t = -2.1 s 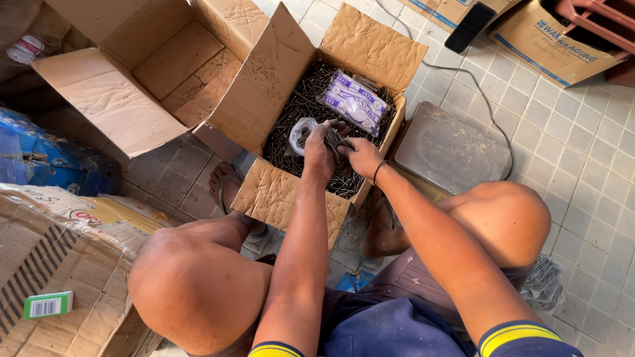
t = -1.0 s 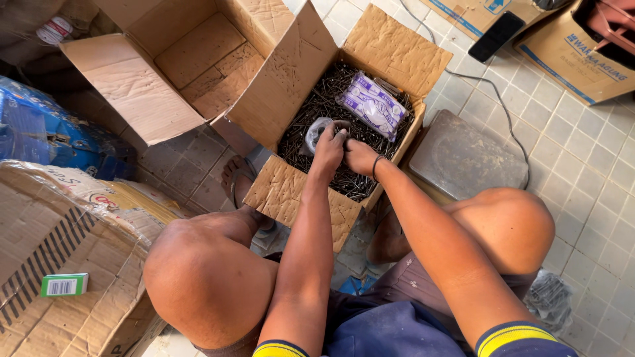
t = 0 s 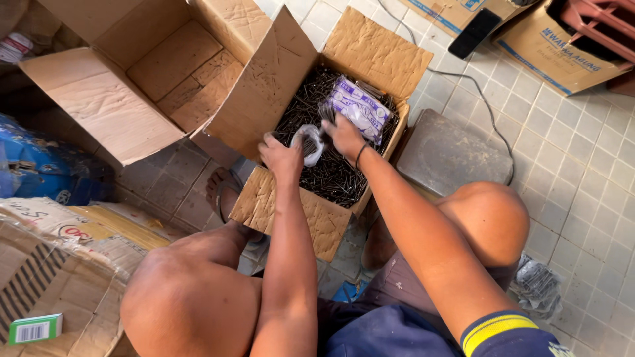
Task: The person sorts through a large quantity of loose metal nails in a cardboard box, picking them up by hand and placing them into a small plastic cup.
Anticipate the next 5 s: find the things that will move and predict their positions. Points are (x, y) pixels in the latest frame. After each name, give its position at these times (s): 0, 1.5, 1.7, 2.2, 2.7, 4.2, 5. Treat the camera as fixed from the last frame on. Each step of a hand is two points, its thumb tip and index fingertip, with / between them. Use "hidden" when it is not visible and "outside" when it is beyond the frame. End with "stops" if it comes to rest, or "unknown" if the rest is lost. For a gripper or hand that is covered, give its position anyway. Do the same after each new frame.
left hand: (305, 127)/(265, 130) (314, 146)/(307, 134) (304, 145)/(298, 133) (302, 144)/(296, 134) (314, 145)/(299, 142) (307, 140)/(305, 138) (308, 140)/(295, 129)
right hand: (317, 123)/(318, 121) (308, 151)/(314, 162) (321, 157)/(318, 161) (300, 151)/(302, 152) (313, 140)/(316, 136) (316, 145)/(315, 126) (315, 139)/(320, 139)

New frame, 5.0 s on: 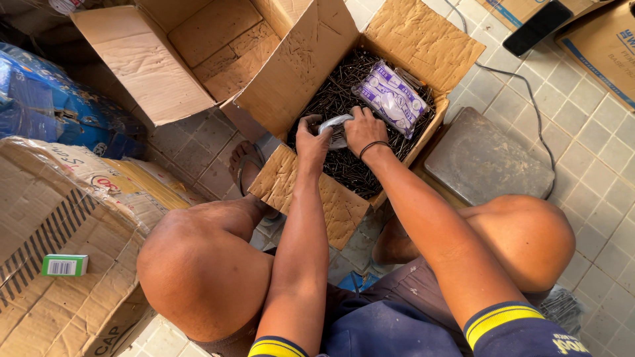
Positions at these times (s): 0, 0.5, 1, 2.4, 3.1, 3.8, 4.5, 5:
bunch of dark metal nails: hidden hidden hidden hidden hidden (382, 137) (352, 124) (339, 136)
left hand: (335, 126)/(324, 114) (329, 140)/(316, 134) (329, 133)/(314, 125) (324, 111)/(320, 106) (324, 111)/(322, 106) (341, 105)/(339, 97) (337, 109)/(358, 99) (324, 109)/(345, 101)
right hand: (343, 126)/(348, 127) (334, 130)/(328, 138) (364, 136)/(364, 133) (377, 154)/(370, 150) (388, 149)/(378, 144) (382, 149)/(378, 141) (354, 128)/(358, 123) (338, 141)/(333, 129)

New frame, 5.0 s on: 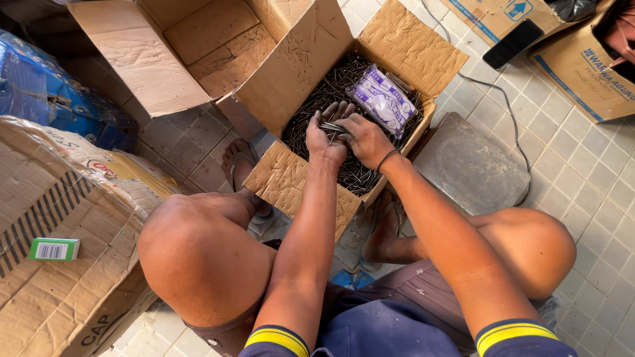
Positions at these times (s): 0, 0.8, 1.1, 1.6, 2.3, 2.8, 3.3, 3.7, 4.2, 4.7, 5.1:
small clear plastic bag: (339, 121) (339, 121) (339, 121) (339, 121) (339, 121) (338, 124) (329, 126) (327, 118) (340, 118) stops
bunch of dark metal nails: (333, 130) (346, 120) (346, 116) (336, 114) (335, 115) (328, 120) hidden hidden hidden hidden hidden
left hand: (319, 105)/(340, 97) (341, 99)/(363, 95) (347, 101)/(356, 90) (344, 102)/(342, 93) (339, 112)/(340, 108) (336, 118)/(330, 118) (322, 134)/(315, 132) (321, 125)/(314, 122) (329, 114)/(308, 111) (321, 102)/(312, 100) (318, 99)/(315, 95)
right hand: (333, 134)/(328, 123) (339, 131)/(338, 133) (341, 121)/(339, 126) (339, 123)/(333, 116) (333, 124)/(328, 117) (324, 127)/(326, 130) (326, 131)/(329, 135) (322, 128)/(321, 129) (371, 151)/(362, 143) (368, 154)/(357, 151) (368, 154)/(364, 159)

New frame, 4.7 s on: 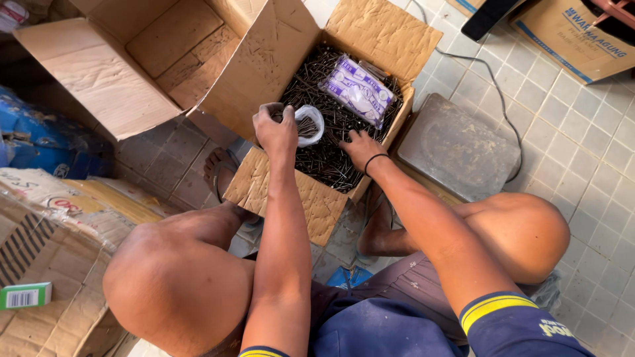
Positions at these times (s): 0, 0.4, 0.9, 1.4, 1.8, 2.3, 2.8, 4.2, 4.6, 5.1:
bunch of dark metal nails: hidden hidden (356, 122) (344, 120) (329, 117) (324, 122) hidden hidden hidden hidden
left hand: (291, 107)/(281, 106) (286, 105)/(283, 101) (344, 101)/(343, 98) (340, 111)/(350, 126) (326, 113)/(337, 121) (328, 108)/(335, 118) (307, 108)/(312, 127) (299, 140)/(292, 139) (296, 138)/(287, 141) (304, 143)/(296, 141)
right hand: (350, 151)/(339, 149) (350, 151)/(347, 156) (350, 144)/(342, 129) (336, 124)/(339, 113) (329, 116)/(328, 121) (320, 112)/(328, 113) (306, 132)/(311, 127) (297, 138)/(295, 135) (308, 131)/(310, 137) (316, 119)/(315, 126)

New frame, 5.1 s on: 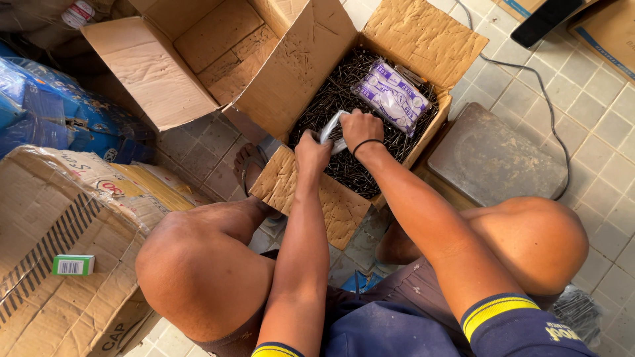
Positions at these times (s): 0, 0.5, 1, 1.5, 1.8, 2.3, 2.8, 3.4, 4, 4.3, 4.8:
bunch of dark metal nails: hidden hidden hidden hidden hidden hidden (393, 134) (380, 125) (352, 125) (342, 124) hidden
left hand: (332, 145)/(324, 142) (340, 144)/(334, 143) (337, 132)/(319, 128) (392, 132)/(393, 128) (388, 143)/(389, 139) (387, 146)/(388, 141) (393, 136)/(393, 133) (370, 122)/(365, 119) (350, 116)/(352, 125) (343, 112)/(344, 128) (334, 136)/(328, 134)
right hand: (346, 122)/(344, 129) (350, 127)/(344, 129) (377, 122)/(375, 127) (375, 156)/(387, 151) (377, 147)/(383, 156) (377, 150)/(385, 152) (386, 146)/(383, 132) (378, 135)/(375, 123) (358, 134)/(357, 129) (354, 126)/(343, 131) (329, 127)/(330, 124)

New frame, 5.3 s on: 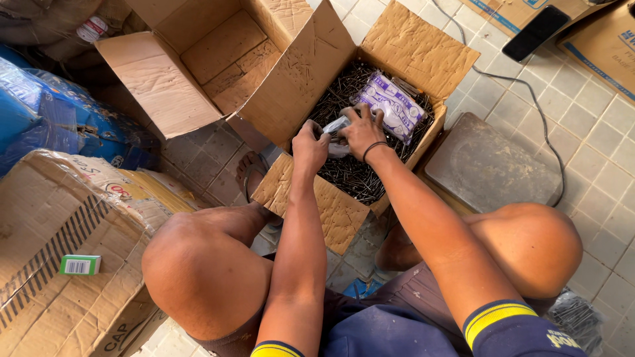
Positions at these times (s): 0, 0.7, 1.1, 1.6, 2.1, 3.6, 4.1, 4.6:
bunch of dark metal nails: hidden hidden hidden hidden hidden (347, 123) (341, 116) (335, 129)
left hand: (326, 134)/(326, 132) (329, 141)/(321, 142) (328, 139)/(302, 131) (336, 128)/(323, 129) (324, 122)/(317, 124) (332, 96)/(357, 92) (341, 103)/(344, 116) (336, 117)/(335, 129)
right hand: (345, 136)/(338, 144) (352, 133)/(344, 131) (373, 156)/(372, 148) (371, 153)/(369, 151) (370, 158)/(367, 155) (350, 128)/(355, 117) (340, 117)/(342, 113) (336, 131)/(336, 129)

